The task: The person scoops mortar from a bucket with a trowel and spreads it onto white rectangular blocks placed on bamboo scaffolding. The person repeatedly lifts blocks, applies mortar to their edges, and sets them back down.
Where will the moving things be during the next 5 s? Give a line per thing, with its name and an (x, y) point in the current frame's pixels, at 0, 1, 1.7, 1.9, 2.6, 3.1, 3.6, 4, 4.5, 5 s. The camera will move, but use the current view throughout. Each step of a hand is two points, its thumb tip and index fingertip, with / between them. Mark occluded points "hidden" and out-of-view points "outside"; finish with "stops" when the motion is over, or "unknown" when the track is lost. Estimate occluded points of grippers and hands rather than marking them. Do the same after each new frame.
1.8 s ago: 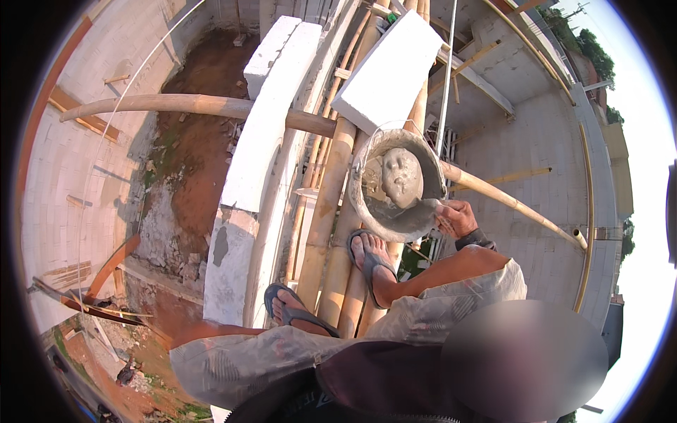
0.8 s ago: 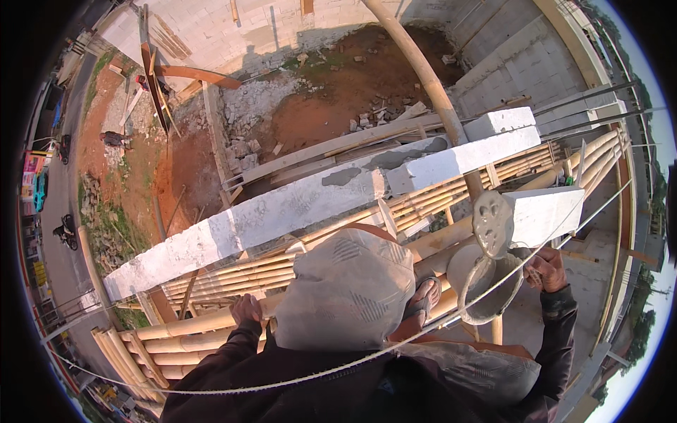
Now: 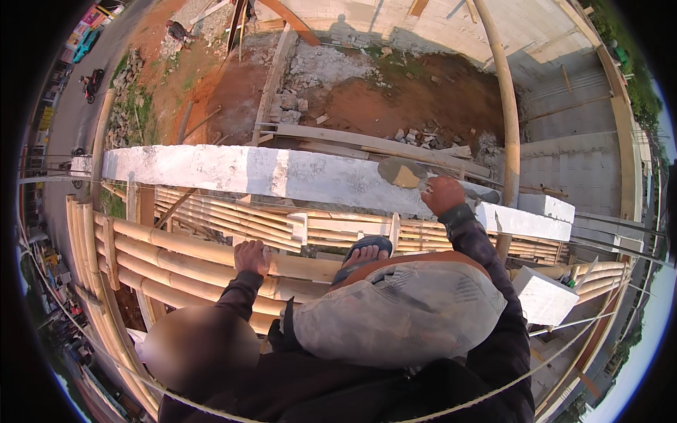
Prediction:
metal mortar trowel: (410, 178) (424, 171) (438, 175) (459, 175) (489, 353) (476, 341) stops
white rectangular block: (546, 296) (546, 296) (546, 296) (546, 296) (546, 296) (544, 302) (539, 299) (547, 304) (588, 320) (594, 327)
left hand: (266, 249)/(262, 249) (262, 249)/(257, 249) (259, 248)/(255, 249) (259, 247)/(255, 247) (487, 267)/(491, 263) (533, 282)/(538, 258) (533, 287)/(527, 280) (547, 297)/(552, 281) (570, 301)/(599, 275) (580, 315)/(613, 290)
right hand: (423, 194)/(429, 188) (434, 189)/(433, 185) (451, 179)/(451, 176) (475, 186)/(475, 180) (493, 365)/(493, 367) (507, 330)/(497, 331) (527, 308)/(512, 304) (539, 314)/(531, 304) (562, 318)/(559, 298) (554, 300)/(553, 274)

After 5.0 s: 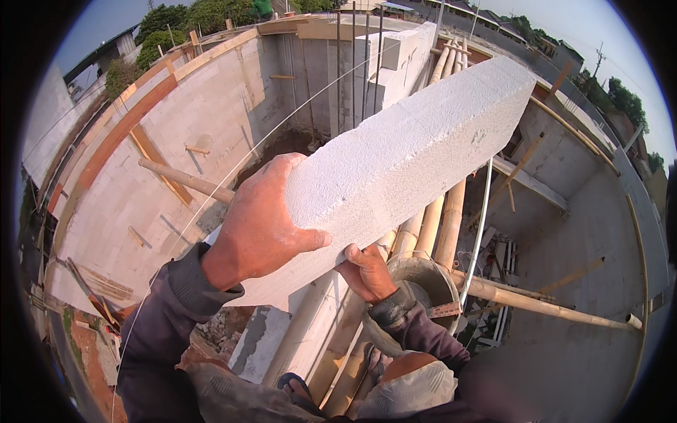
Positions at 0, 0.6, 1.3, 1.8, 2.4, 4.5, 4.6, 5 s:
white rectangular block: (386, 174) (292, 230) (241, 263) (220, 282) (188, 310) (240, 314) (240, 313) (241, 301)
left hand: (327, 235)/(305, 161) (234, 253)/(222, 210) (205, 284)/(189, 247) (211, 295)/(193, 252) (189, 336)/(161, 299) (246, 333)/(226, 310) (246, 334)/(227, 311) (243, 331)/(223, 307)
right hand: (348, 243)/(336, 227) (261, 270)/(244, 270) (229, 301)/(216, 310) (303, 200)/(263, 178) (250, 206)/(211, 192) (288, 253)/(260, 244) (288, 253)/(259, 245) (295, 237)/(268, 221)

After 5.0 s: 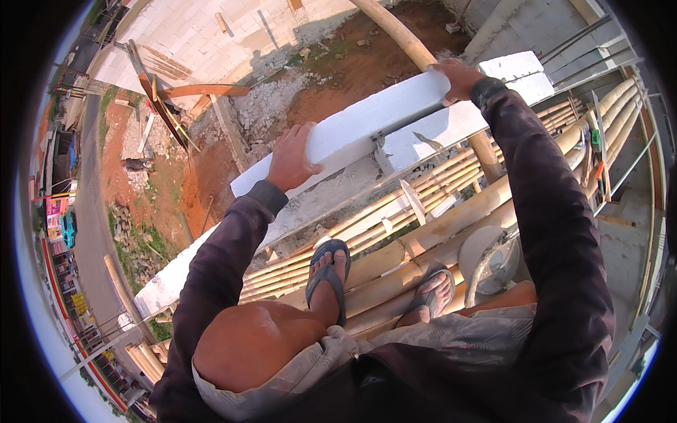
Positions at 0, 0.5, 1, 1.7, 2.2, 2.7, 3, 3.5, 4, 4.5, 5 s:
white rectangular block: (347, 132) (350, 132) (344, 136) (346, 134) (348, 136) (365, 127) (365, 127) (369, 123) (372, 117) (363, 125) (358, 123)
left hand: (320, 165)/(314, 125) (320, 169)/(314, 127) (315, 173)/(307, 132) (320, 168)/(314, 129) (323, 176)/(314, 135) (354, 152)/(347, 122) (348, 154)/(343, 118) (345, 158)/(340, 121) (331, 162)/(333, 125) (323, 166)/(322, 129) (316, 167)/(317, 129)
right hand: (449, 104)/(428, 66) (450, 103)/(436, 67) (445, 103)/(429, 71) (447, 100)/(435, 69) (454, 87)/(450, 68) (535, 140)/(533, 126) (518, 147)/(518, 136) (573, 165)/(574, 163) (569, 223)/(569, 224) (575, 178)/(588, 177) (575, 180)/(583, 177)

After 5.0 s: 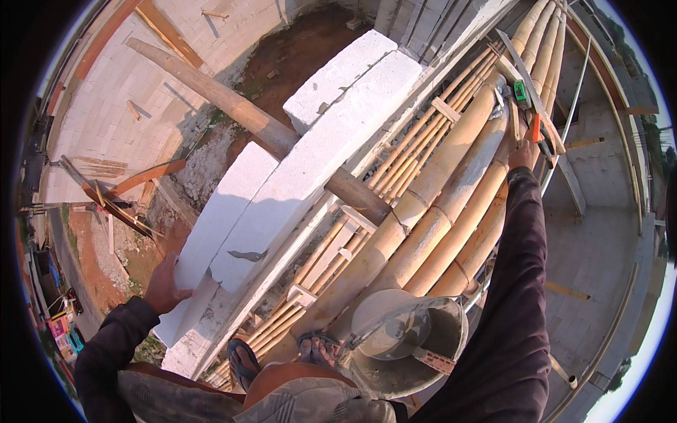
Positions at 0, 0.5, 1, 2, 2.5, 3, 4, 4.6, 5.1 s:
white rectangular block: (212, 233) (212, 230) (212, 229) (214, 244) (214, 244) (208, 251) (206, 265) (229, 250) (235, 251)
wooden-handled hatchet hammer: (513, 114) (507, 123) (508, 142) (211, 220) (236, 220) (254, 207) (273, 198) (262, 205) (255, 206)
left hand: (192, 294)/(178, 262) (192, 292)/(180, 262) (194, 289)/(182, 256) (211, 279)/(190, 242) (214, 277)/(194, 241) (209, 297)/(181, 260) (161, 335)/(149, 323) (221, 312)/(206, 297) (217, 308)/(205, 295)
right hand: (511, 148)/(521, 139) (499, 152)/(496, 156) (501, 175)/(504, 174) (326, 184)/(340, 175) (349, 199)/(361, 186) (358, 197)/(364, 181) (358, 181)/(369, 159) (361, 185)/(376, 176) (364, 190)/(372, 182)

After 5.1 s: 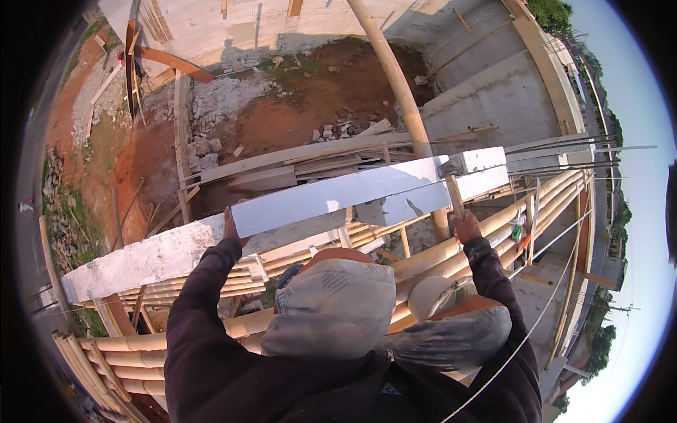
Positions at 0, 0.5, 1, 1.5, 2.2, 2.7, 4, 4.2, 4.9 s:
white rectangular block: (341, 195) (345, 194) (343, 193) (353, 181) (347, 180) (343, 181) (354, 172) (351, 174) hidden
wooden-handled hatchet hammer: (454, 190) (457, 192) (452, 191) (447, 185) (432, 184) (424, 185) (480, 192) (512, 188) (468, 200)
left hand: (258, 228)/(253, 208) (258, 226)/(253, 204) (223, 186)/(227, 172) (337, 211)/(352, 167) (331, 209)/(350, 167) (332, 207)/(351, 165) (365, 206)/(386, 183) (371, 211)/(390, 194) unknown
right hand: (452, 216)/(456, 215) (453, 216)/(456, 218) (447, 216)/(454, 215) (443, 212)/(451, 214) (430, 215)/(439, 216) (425, 217)/(433, 216) (467, 206)/(472, 208) (495, 199)/(497, 203) (454, 214)/(459, 217)

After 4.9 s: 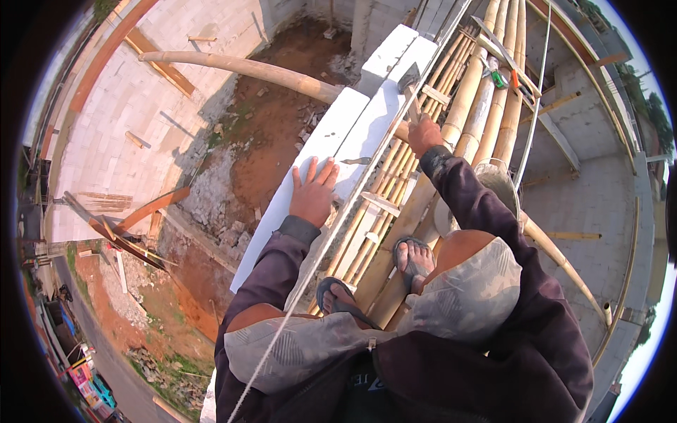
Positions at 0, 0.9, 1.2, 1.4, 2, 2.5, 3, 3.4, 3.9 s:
wooden-handled hatchet hammer: (411, 100) (374, 195) (386, 182) (389, 181) (390, 163) (391, 122) (399, 122) (418, 126) (407, 151)
right hand: (411, 125)/(420, 122) (362, 203)/(361, 208) (372, 196)/(371, 200) (374, 195)/(373, 201) (372, 172)/(371, 177) (396, 157)/(399, 146) (399, 157)/(405, 148) (411, 158)/(417, 150) (394, 171)/(400, 164)

